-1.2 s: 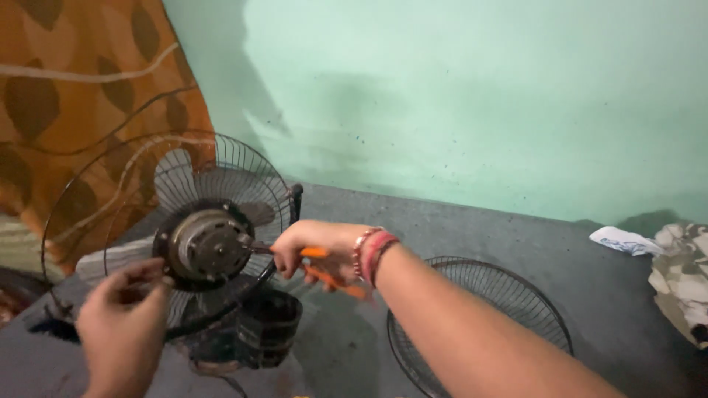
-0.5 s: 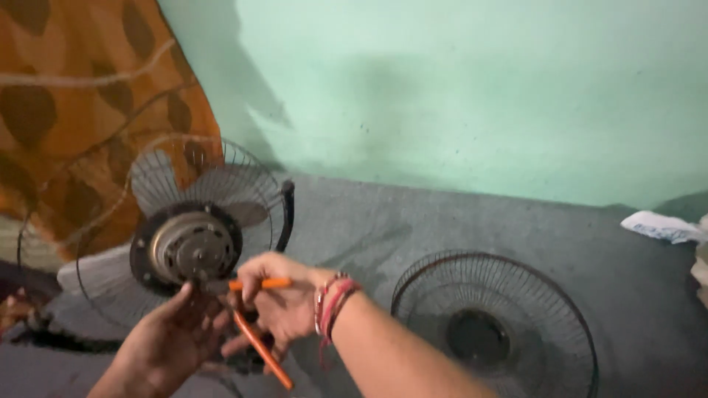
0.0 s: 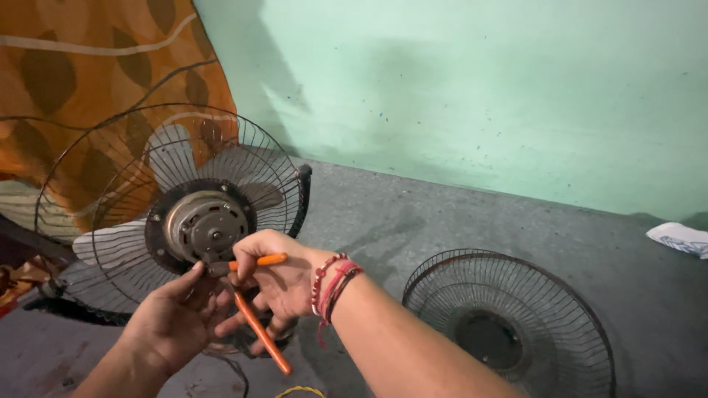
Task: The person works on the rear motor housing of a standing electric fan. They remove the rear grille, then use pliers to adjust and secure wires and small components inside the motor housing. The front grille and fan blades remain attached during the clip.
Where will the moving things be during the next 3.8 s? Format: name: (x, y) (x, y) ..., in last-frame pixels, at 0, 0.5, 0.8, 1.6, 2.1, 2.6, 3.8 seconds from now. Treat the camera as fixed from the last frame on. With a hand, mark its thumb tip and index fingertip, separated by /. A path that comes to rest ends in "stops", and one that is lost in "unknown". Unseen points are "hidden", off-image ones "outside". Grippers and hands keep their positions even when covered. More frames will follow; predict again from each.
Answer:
orange-handled pliers: (243, 287) (249, 287) (245, 285) (258, 369) outside outside hidden
left hand: (197, 268)/(215, 270) (197, 268)/(209, 270) (186, 269)/(196, 268) (179, 260)/(212, 269) (221, 260)/(227, 270) (211, 272)/(220, 279) (141, 246)/(168, 218)
right hand: (244, 272)/(239, 282) (226, 280)/(234, 285) (221, 280)/(243, 275) (218, 338)/(239, 311) outside (232, 376)/(247, 375) (180, 279)/(185, 282)

